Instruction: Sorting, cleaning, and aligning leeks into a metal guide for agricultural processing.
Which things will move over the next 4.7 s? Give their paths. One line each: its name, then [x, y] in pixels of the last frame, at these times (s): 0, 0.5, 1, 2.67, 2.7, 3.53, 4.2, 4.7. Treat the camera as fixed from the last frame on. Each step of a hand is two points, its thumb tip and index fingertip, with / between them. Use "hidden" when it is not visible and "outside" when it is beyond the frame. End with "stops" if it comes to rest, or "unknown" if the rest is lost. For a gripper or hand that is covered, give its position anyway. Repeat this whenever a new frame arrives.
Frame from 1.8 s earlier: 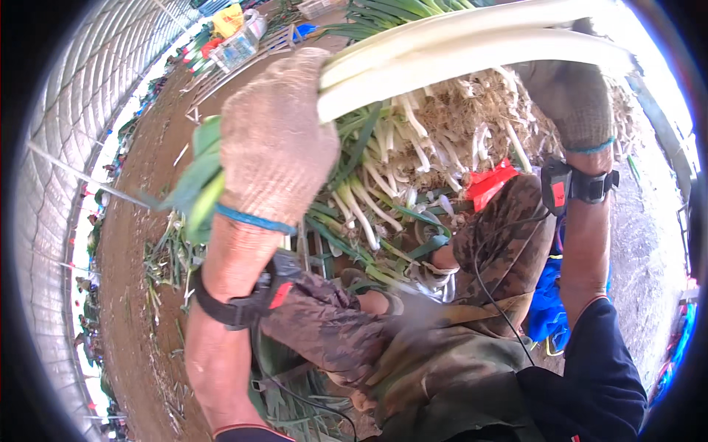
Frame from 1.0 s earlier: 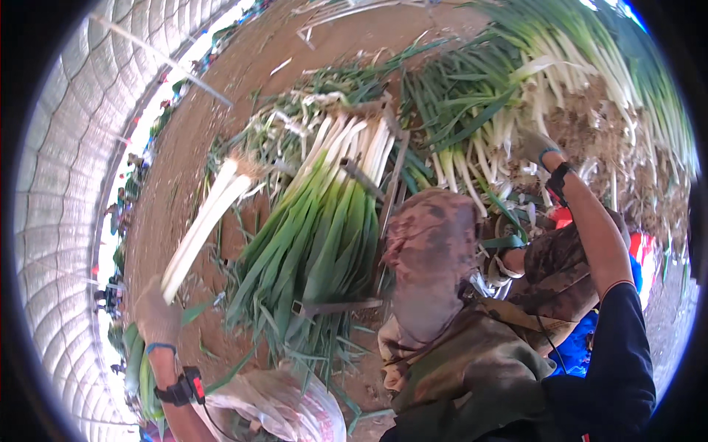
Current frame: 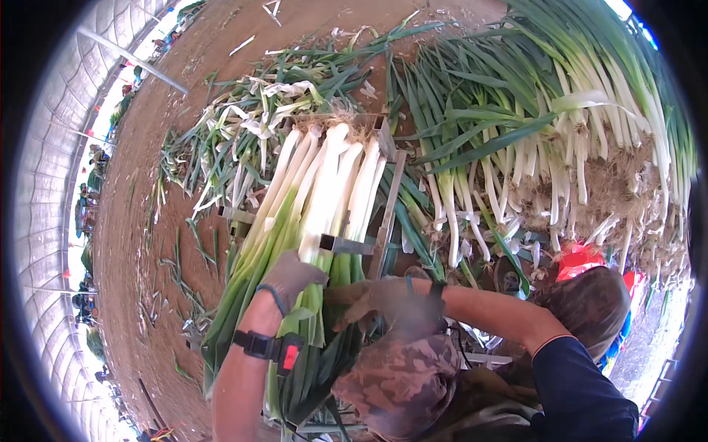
bunch of peeled leeks: [317, 221] [335, 216] [343, 218] [341, 211] [341, 211] [341, 211] [341, 211] hidden
bunch of leeks with roots: hidden hidden hidden [493, 168] [492, 168] [486, 195] [558, 257] [550, 391]
left hand: [326, 277]/[315, 269] [342, 258]/[338, 240] [343, 293]/[316, 243] [349, 291]/[325, 251] [349, 292]/[324, 252] [343, 290]/[324, 249] [312, 259]/[292, 217] [550, 384]/[582, 364]
right hand: [361, 341]/[328, 317] [355, 169]/[346, 159] [353, 187]/[352, 188] [483, 170]/[490, 162] [484, 173]/[491, 166] [482, 236]/[487, 230] [559, 307]/[543, 305] outside/[536, 439]

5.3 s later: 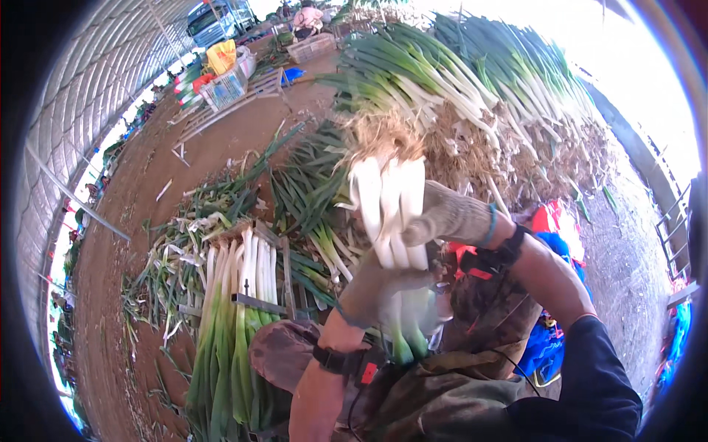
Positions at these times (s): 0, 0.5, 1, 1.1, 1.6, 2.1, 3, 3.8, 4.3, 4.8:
bunch of leeks with roots: [398, 249] [376, 227] [232, 127] [147, 216] [223, 295] [232, 286] hidden hidden hidden hidden
left hand: [425, 269]/[426, 247] [420, 256]/[357, 215] [186, 186]/[169, 112] [123, 273]/[111, 238] [226, 308]/[216, 297] [234, 314]/[234, 297] [231, 315]/[229, 289] [457, 305]/[500, 273] [456, 431]/[490, 438] [330, 210]/[321, 178]
right hand: [407, 234]/[370, 198] [324, 178]/[315, 139] [323, 172]/[306, 138] [309, 177]/[293, 154] [348, 243]/[348, 240] [343, 284]/[342, 285] [375, 234]/[373, 226] [454, 226]/[438, 208] [510, 189]/[501, 170] [435, 133]/[431, 110]

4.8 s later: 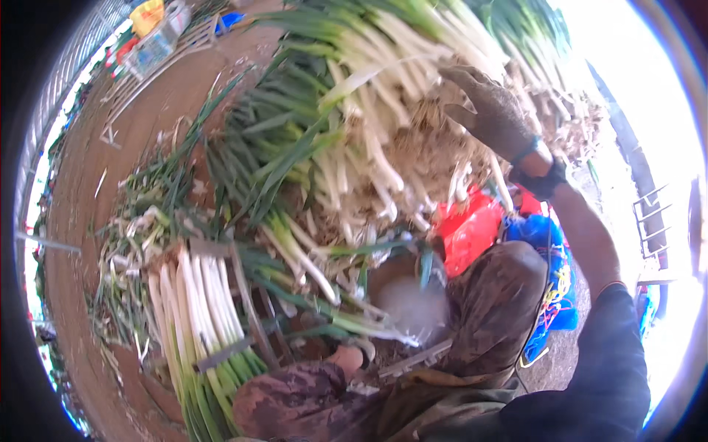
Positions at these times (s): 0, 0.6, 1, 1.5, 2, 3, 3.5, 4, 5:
bunch of three leeks: hidden [467, 34] [408, 70] [379, 142] [344, 164] [335, 297] [301, 317] [281, 360] [345, 368]
single thin leek: hidden hidden hidden hidden [397, 80] [474, 258] [471, 375] stops
left hand: [344, 437]/outside [276, 193]/[277, 176] [359, 191]/[356, 180] [415, 215]/[413, 199] [389, 199]/[383, 195] [355, 303]/[370, 304] [303, 300]/[309, 300] [283, 349]/[294, 350] [398, 403]/[397, 358]
right hand: [451, 106]/[446, 69] [494, 84]/[499, 57] [450, 149]/[458, 125] [416, 224]/[401, 207] [392, 135]/[398, 123] [370, 356]/[367, 346] [431, 427]/[437, 420] [442, 327]/[417, 295] outside/[374, 410]

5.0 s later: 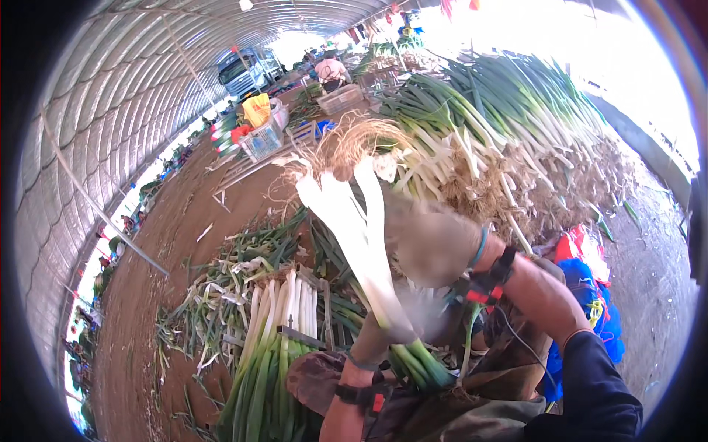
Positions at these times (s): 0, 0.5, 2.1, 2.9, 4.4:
bunch of three leeks: [382, 296] [411, 315] [425, 287] [422, 287] [441, 297]
left hand: [411, 334]/[414, 303] [424, 357]/[439, 328] [444, 313]/[436, 301] [432, 294]/[427, 283] [449, 299]/[445, 293]
right hand: [399, 223]/[374, 214] [488, 76]/[476, 57] [439, 242]/[425, 213] [421, 240]/[411, 236] [426, 255]/[419, 251]

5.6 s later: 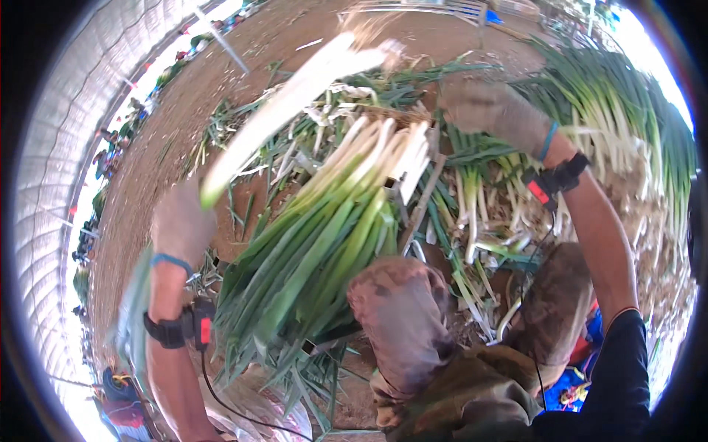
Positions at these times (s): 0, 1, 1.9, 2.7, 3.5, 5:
bunch of three leeks: [232, 164] [323, 172] [323, 175] [307, 186] [331, 158] [331, 158]
left hand: [200, 204]/[198, 187] [307, 189]/[303, 180] [309, 190]/[304, 184] [300, 205]/[284, 205] [370, 213]/[350, 202] [371, 245]/[375, 214]
right hand: [461, 116]/[444, 98] [380, 146]/[381, 144] [354, 159]/[355, 145] [361, 140]/[360, 133] [420, 177]/[419, 173] [423, 156]/[411, 140]

